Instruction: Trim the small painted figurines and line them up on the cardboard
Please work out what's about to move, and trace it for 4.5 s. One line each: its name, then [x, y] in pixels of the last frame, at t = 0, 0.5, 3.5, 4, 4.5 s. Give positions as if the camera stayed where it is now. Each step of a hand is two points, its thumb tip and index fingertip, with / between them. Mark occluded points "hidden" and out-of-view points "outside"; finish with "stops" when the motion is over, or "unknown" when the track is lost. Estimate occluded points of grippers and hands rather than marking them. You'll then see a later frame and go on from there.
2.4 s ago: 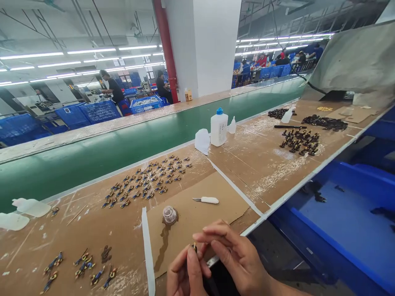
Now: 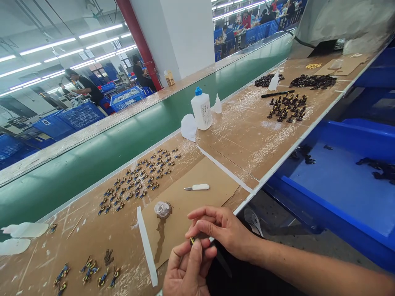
small painted figurine with yellow tip: [193, 241] [189, 237] [210, 242] stops
left hand: [205, 239]/[190, 245] [198, 234]/[188, 239] unknown
right hand: [196, 222]/[189, 219] [199, 222]/[189, 213] [208, 232]/[202, 216] [210, 238]/[202, 219] [211, 236]/[209, 222]

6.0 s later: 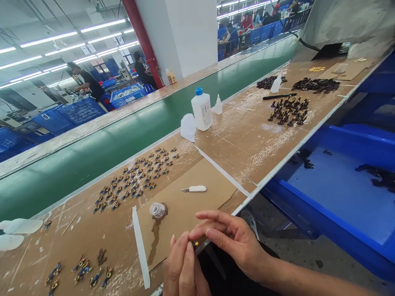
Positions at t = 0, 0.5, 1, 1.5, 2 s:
small painted figurine with yellow tip: [195, 244] [194, 241] [194, 241] [199, 236] [203, 236]
left hand: [187, 250]/[191, 245] [190, 243]/[191, 242] [199, 238]/[193, 239] [212, 237]/[205, 237] [212, 238]/[209, 233]
right hand: [208, 230]/[197, 217] [215, 230]/[204, 216] [211, 233]/[199, 219] [207, 233]/[197, 221] [211, 253]/[202, 217]

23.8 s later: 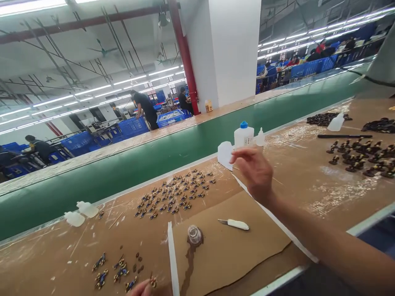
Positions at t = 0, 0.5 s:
right hand: [234, 162]/[231, 157] [223, 172]/[219, 172]

